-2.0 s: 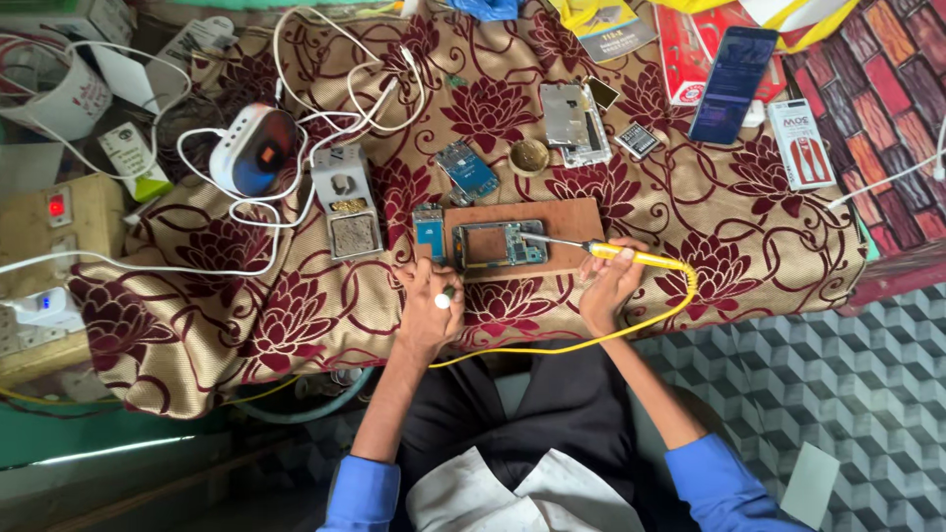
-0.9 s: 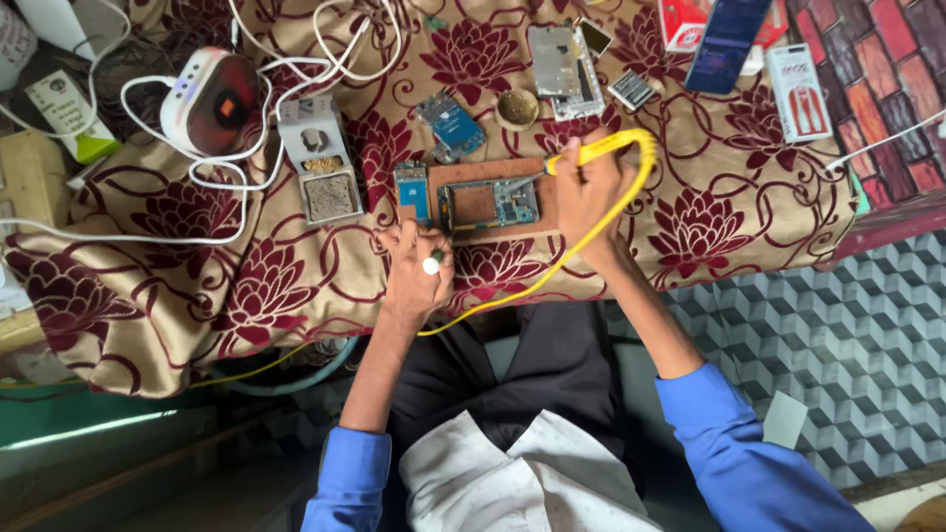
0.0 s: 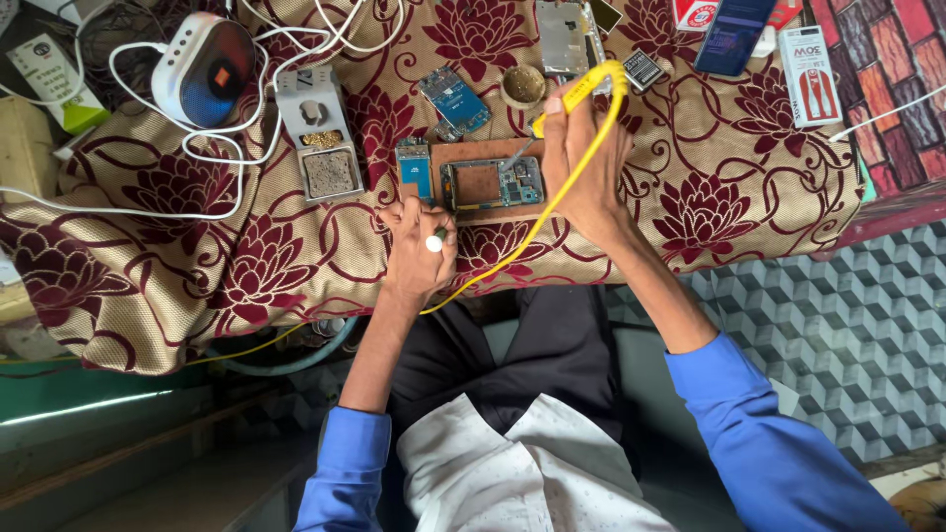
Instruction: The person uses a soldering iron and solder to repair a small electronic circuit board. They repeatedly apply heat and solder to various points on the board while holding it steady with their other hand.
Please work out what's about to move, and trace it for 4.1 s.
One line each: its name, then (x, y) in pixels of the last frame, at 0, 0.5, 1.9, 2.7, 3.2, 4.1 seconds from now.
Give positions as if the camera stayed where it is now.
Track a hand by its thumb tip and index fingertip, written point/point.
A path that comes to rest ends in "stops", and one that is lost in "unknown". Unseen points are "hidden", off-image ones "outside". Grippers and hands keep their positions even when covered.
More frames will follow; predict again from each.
yellow soldering iron: (557, 112) (579, 148) (620, 187) (602, 159) (593, 157) (594, 155)
right hand: (555, 103)/(556, 104) (571, 138)/(579, 143) (654, 182)/(629, 186) (622, 137)/(615, 155) (614, 129)/(606, 147) (614, 128)/(606, 146)

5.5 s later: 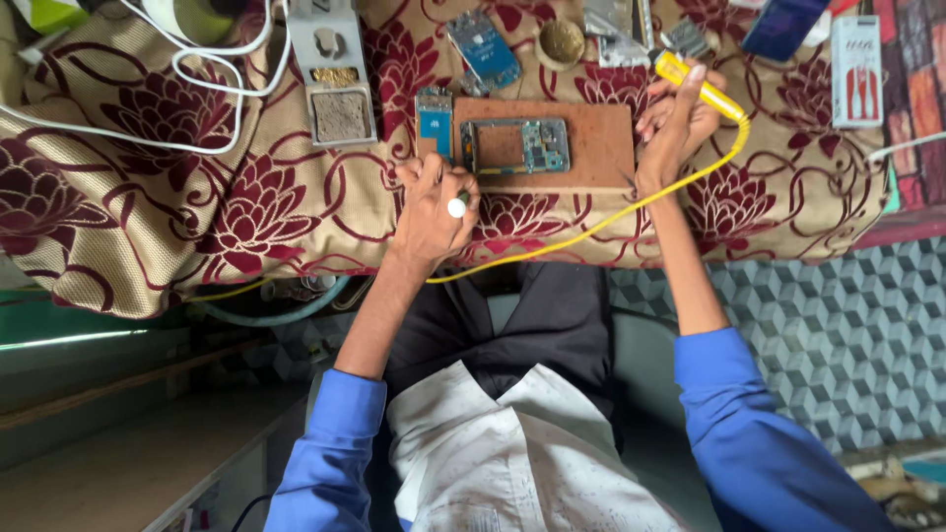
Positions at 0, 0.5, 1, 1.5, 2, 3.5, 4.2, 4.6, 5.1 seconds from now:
yellow soldering iron: (678, 72) (636, 57) (669, 140) (643, 140) (643, 137) (650, 159) (640, 157) (637, 160) (635, 163)
green screwdriver with white cap: (463, 197) (464, 202) (465, 209) (465, 213) (466, 209) (461, 208) (457, 213) stops
left hand: (478, 200)/(468, 185) (475, 207)/(466, 189) (474, 213)/(465, 193) stops
right hand: (698, 72)/(680, 65) (649, 56)/(640, 55) (715, 124)/(687, 134) (678, 120)/(659, 135) (678, 119)/(658, 136) (694, 149)/(660, 154) (682, 150)/(652, 155) (677, 150)/(648, 156) (672, 150)/(649, 158)

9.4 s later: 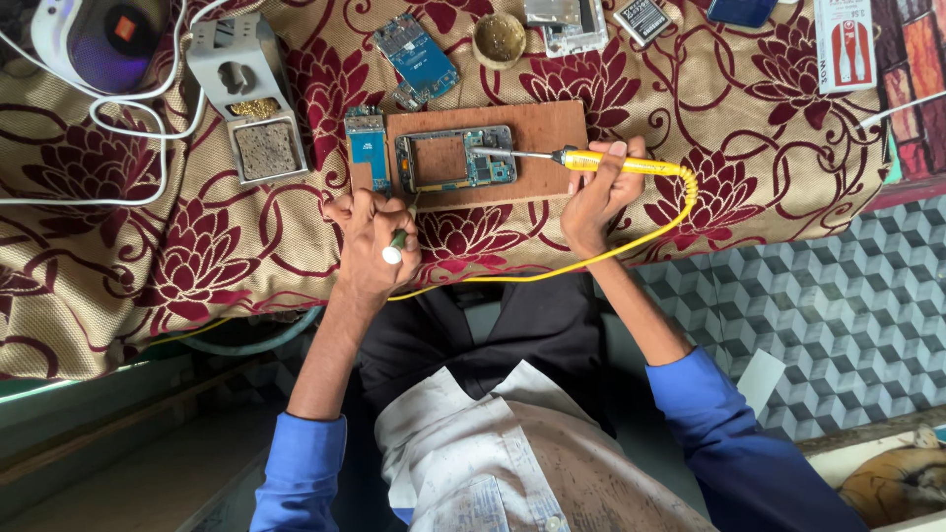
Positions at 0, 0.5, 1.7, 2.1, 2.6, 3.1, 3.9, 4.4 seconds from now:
right hand: (618, 143)/(600, 156) (633, 155)/(610, 158) (625, 146)/(604, 154) (619, 142)/(605, 155) (619, 140)/(606, 153) (619, 140)/(603, 153) (627, 142)/(608, 153) (625, 150)/(607, 155)

